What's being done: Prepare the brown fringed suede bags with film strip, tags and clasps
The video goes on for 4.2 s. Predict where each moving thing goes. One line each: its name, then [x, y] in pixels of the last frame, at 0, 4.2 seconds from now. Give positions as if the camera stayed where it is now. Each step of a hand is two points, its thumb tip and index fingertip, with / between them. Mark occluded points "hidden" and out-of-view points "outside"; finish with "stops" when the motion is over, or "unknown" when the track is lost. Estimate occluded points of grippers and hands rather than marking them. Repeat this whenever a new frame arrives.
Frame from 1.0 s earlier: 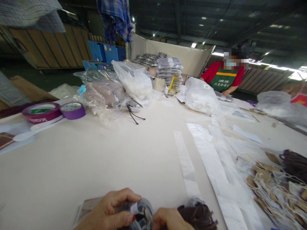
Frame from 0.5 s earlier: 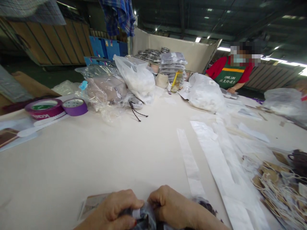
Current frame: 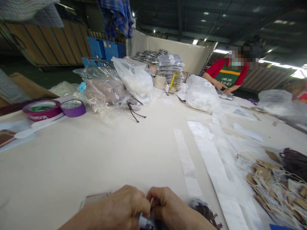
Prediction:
brown fringed suede bag with film strip: [170, 221] outside
left hand: [147, 227]/outside [152, 223]/[153, 222]
right hand: [155, 216]/[144, 211] [182, 223]/[172, 209]

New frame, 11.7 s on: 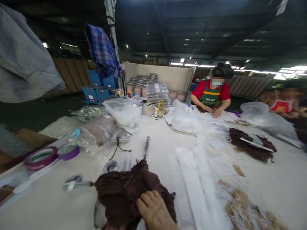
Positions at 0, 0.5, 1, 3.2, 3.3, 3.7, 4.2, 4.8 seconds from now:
brown fringed suede bag: [134, 190] [124, 177] outside outside outside outside outside outside
right hand: [137, 209]/[137, 208] [139, 181]/[135, 182] outside unknown

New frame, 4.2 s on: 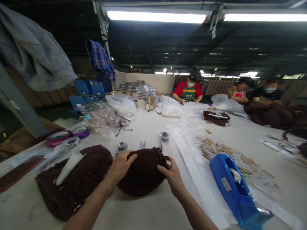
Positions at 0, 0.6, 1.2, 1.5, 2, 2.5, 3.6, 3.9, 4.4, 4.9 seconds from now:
brown fringed suede bag: [142, 171] [142, 176] [140, 175] [141, 179] [141, 180] [141, 189] [139, 182] [139, 183] [139, 182] [142, 184]
left hand: [136, 156]/[135, 156] [123, 160]/[123, 167] [124, 179]/[122, 171] [126, 183]/[117, 183] [126, 182]/[114, 186] [125, 190]/[124, 186] [135, 202]/[148, 193] [132, 201]/[144, 191] [132, 199]/[144, 188] [132, 199]/[144, 188]
right hand: [159, 166]/[163, 157] [165, 162]/[163, 172] [161, 175]/[160, 173] [159, 179]/[167, 177] [158, 182]/[166, 180] [158, 189]/[160, 186] [169, 194]/[165, 183] [165, 184]/[164, 187] [166, 183]/[168, 190] [169, 198]/[169, 190]

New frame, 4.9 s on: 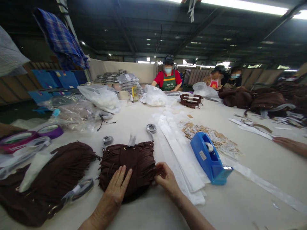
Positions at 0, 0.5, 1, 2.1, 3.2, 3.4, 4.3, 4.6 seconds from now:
left hand: [119, 185]/[130, 173] [119, 185]/[130, 171] [121, 183]/[130, 169] [124, 183]/[131, 168] [104, 185]/[108, 175] [103, 189]/[107, 180] [99, 197]/[100, 194] [99, 199]/[99, 186]
right hand: [155, 176]/[155, 170] [154, 173]/[152, 168] [156, 169]/[155, 167] [132, 181]/[128, 168] [143, 177]/[132, 171] [143, 177]/[132, 171] stops

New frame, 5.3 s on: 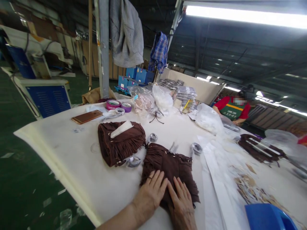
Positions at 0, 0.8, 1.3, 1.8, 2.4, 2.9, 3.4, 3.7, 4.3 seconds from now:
brown fringed suede bag: [168, 174] [169, 176] [167, 178] [165, 176] [171, 179] [167, 181] [167, 176] [164, 170] [171, 174]
right hand: [176, 200]/[169, 183] [173, 205]/[168, 183] [164, 204]/[165, 183] [159, 199]/[162, 184] [164, 210]/[166, 187] [158, 211]/[166, 187] [157, 189]/[161, 179] [188, 220]/[194, 200] [191, 206]/[193, 196]

